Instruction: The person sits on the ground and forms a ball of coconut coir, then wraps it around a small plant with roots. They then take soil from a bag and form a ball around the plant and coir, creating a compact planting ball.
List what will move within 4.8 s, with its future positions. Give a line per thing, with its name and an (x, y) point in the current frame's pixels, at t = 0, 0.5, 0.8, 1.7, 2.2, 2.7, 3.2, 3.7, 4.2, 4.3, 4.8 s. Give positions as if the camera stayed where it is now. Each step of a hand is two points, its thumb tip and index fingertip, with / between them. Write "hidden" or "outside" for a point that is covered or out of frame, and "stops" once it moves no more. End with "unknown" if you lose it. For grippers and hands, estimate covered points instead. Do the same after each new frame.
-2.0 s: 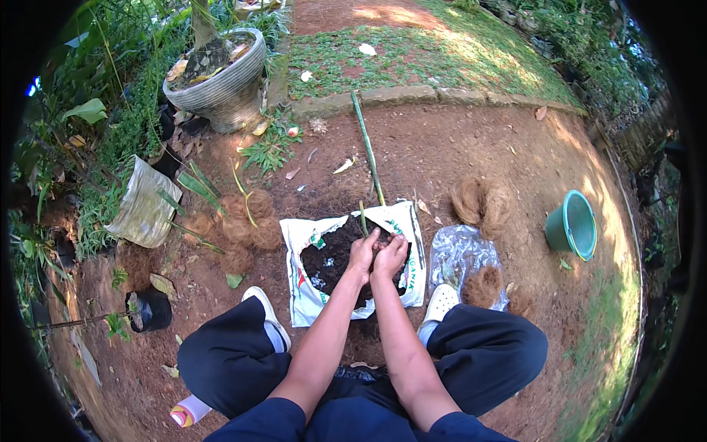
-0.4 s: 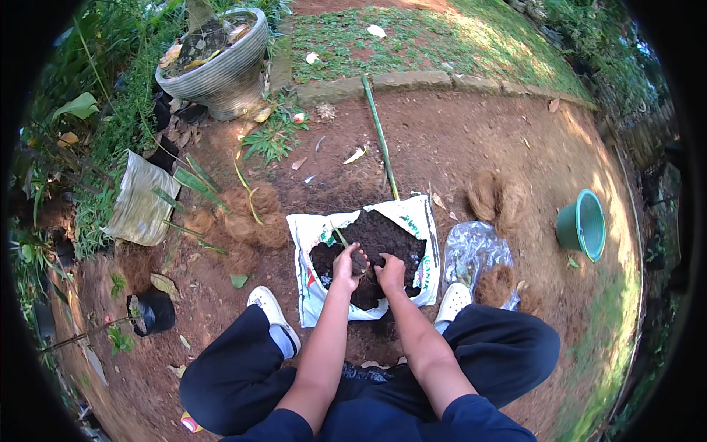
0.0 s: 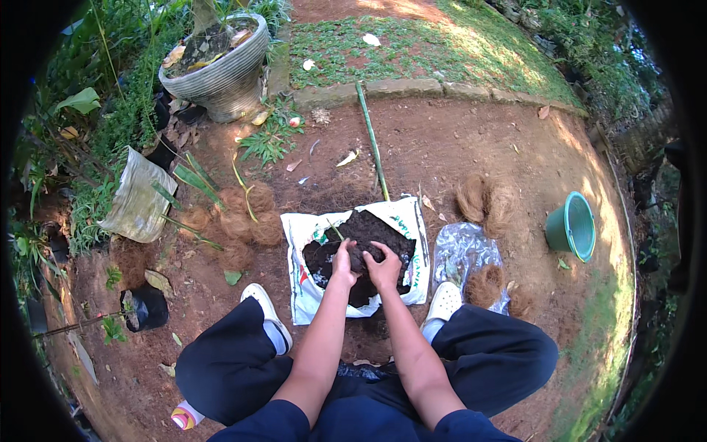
soil ball with green plant stem: (355, 257) (358, 259) (359, 249) (376, 254) (375, 252) (371, 253) (370, 255) (355, 259) (351, 255) (348, 254) (357, 256)
left hand: (347, 240)/(354, 243) (352, 233)/(361, 243) (341, 226)/(363, 236) (373, 237)/(380, 239) (376, 240)/(381, 243) (373, 233)/(382, 240) (372, 236)/(378, 242) (350, 237)/(358, 243) (345, 238)/(350, 243) stops
right hand: (366, 254)/(373, 245) (361, 264)/(361, 252) (378, 239)/(383, 234) (404, 228)/(383, 231) (393, 236)/(386, 234) (402, 227)/(388, 232) (394, 229)/(386, 231) (364, 267)/(382, 255) (366, 277)/(371, 266) (368, 271)/(374, 265) (362, 254)/(372, 246)

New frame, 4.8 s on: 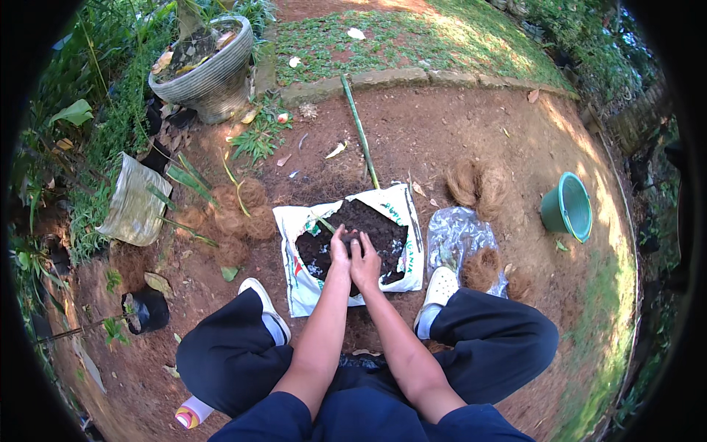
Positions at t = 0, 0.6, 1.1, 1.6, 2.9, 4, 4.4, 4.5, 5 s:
soil ball with green plant stem: (350, 245) (352, 242) (361, 241) (358, 239) (369, 242) (361, 241) (369, 242) stops
left hand: (339, 224)/(345, 230) (344, 228)/(354, 228) (355, 229)/(370, 231) (354, 227)/(363, 228) (364, 226)/(373, 230) (354, 222)/(367, 226) (364, 227)/(372, 229) (366, 226)/(373, 229) (363, 218)/(368, 228)
right hand: (354, 242)/(364, 234) (370, 216)/(372, 212) (376, 216)/(375, 221) (368, 223)/(367, 224) (399, 219)/(385, 223) (409, 214)/(384, 219) (396, 218)/(389, 221) (398, 218)/(391, 222) (391, 213)/(383, 217)

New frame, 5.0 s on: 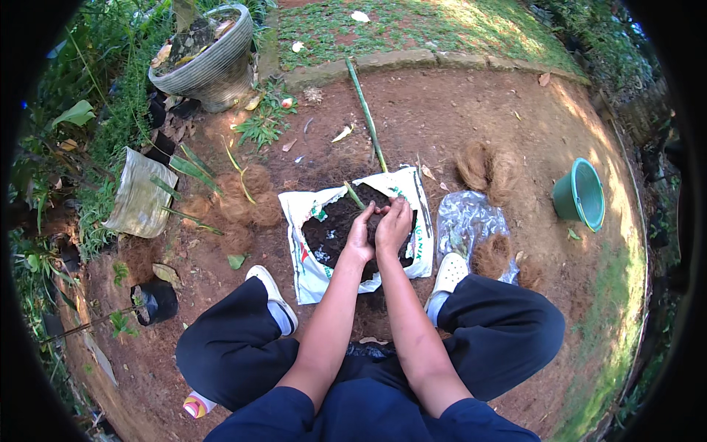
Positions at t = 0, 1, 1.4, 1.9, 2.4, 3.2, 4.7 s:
soil ball with green plant stem: (376, 225) (375, 220) (375, 220) (371, 221) (354, 236) (335, 236) (358, 230)
left hand: (370, 202)/(375, 213) (372, 199)/(379, 207) (365, 197)/(378, 205) (367, 198)/(371, 208) (356, 215)/(358, 218) (329, 216)/(334, 222) (351, 209)/(365, 209)
right hand: (399, 197)/(391, 201) (399, 196)/(394, 200) (410, 193)/(394, 198) (394, 199)/(388, 199) (394, 220)/(392, 222) (359, 248)/(364, 235) (363, 223)/(371, 207)

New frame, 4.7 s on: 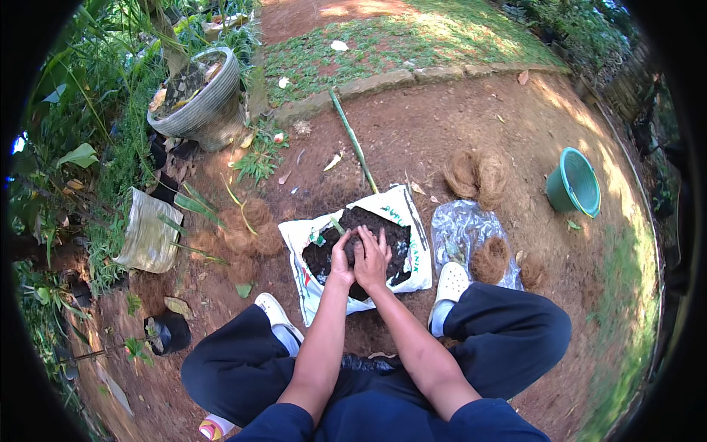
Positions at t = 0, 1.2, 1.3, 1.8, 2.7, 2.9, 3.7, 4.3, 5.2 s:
soil ball with green plant stem: (353, 250) (363, 245) (364, 246) (367, 247) (364, 244) (356, 248) (338, 256) (349, 250) (362, 246)
left hand: (346, 231)/(359, 230) (362, 226)/(371, 231) (363, 228)/(370, 232) (359, 228)/(368, 234) (363, 220)/(367, 226) (352, 227)/(357, 231) (337, 239)/(338, 241) (338, 235)/(344, 237) (358, 230)/(366, 235)
right hand: (357, 243)/(364, 227) (372, 230)/(377, 223) (369, 233)/(379, 223) (395, 222)/(377, 225) (392, 221)/(376, 220) (386, 223)/(371, 227) (356, 267)/(356, 253) (372, 244)/(368, 242) (377, 225)/(377, 227)

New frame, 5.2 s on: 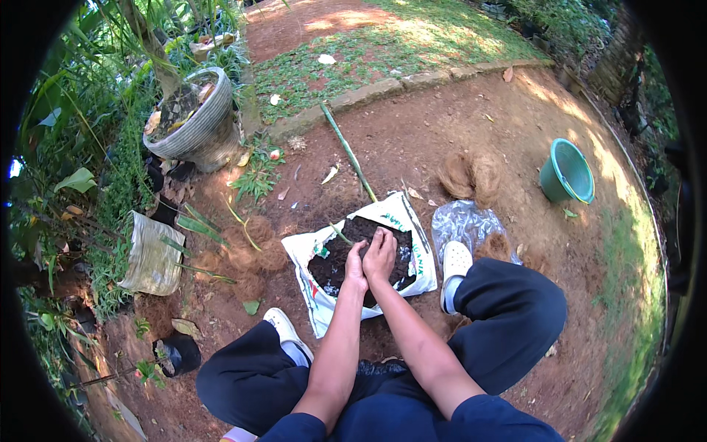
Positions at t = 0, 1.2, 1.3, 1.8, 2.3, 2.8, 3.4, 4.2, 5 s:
soil ball with green plant stem: (366, 254) (365, 262) (364, 261) (385, 253) (386, 253) (385, 256) (374, 256) (370, 251) (367, 247)
left hand: (361, 239)/(369, 243) (360, 240)/(368, 249) (357, 238)/(367, 248) (357, 243)/(351, 237) (356, 270)/(350, 255) (344, 252)/(350, 253) (345, 242)/(348, 233) (351, 235)/(371, 229) (346, 225)/(367, 220)
right hand: (379, 232)/(379, 234) (379, 239)/(375, 240) (377, 239)/(374, 240) (384, 236)/(385, 240) (387, 235)/(390, 239) (383, 237)/(385, 239) (376, 238)/(376, 238) (369, 234)/(376, 230) (369, 231)/(366, 222)

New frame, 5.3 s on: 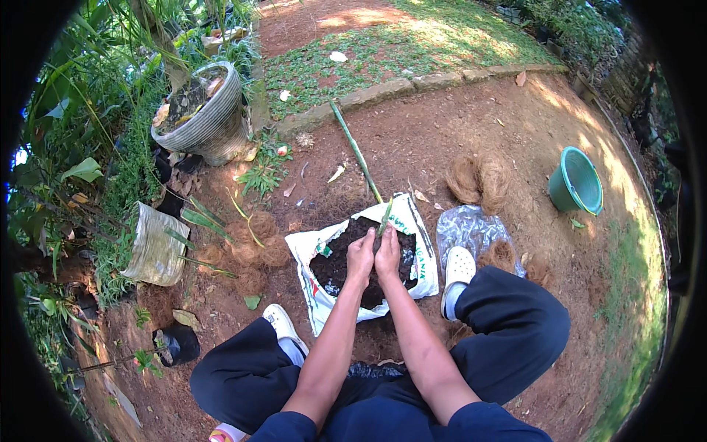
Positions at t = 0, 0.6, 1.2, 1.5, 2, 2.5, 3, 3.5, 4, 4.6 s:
soil ball with green plant stem: (374, 249) (376, 254) (376, 253) (372, 252) (373, 248) (375, 248) (347, 258) (351, 255) (347, 257) (352, 248)
left hand: (372, 234)/(380, 237) (378, 240)/(375, 228) (369, 234)/(374, 228) (366, 236)/(365, 228) (359, 234)/(363, 226) (363, 231)/(376, 230) (343, 243)/(348, 245) (341, 244)/(351, 242) (341, 239)/(345, 241) (347, 228)/(357, 232)
right hand: (388, 226)/(383, 221) (387, 230)/(367, 239) (378, 232)/(368, 235) (372, 237)/(364, 239) (378, 233)/(369, 236) (383, 229)/(372, 231) (382, 253)/(392, 247) (365, 273)/(375, 259) (394, 245)/(379, 245) (364, 241)/(363, 229)

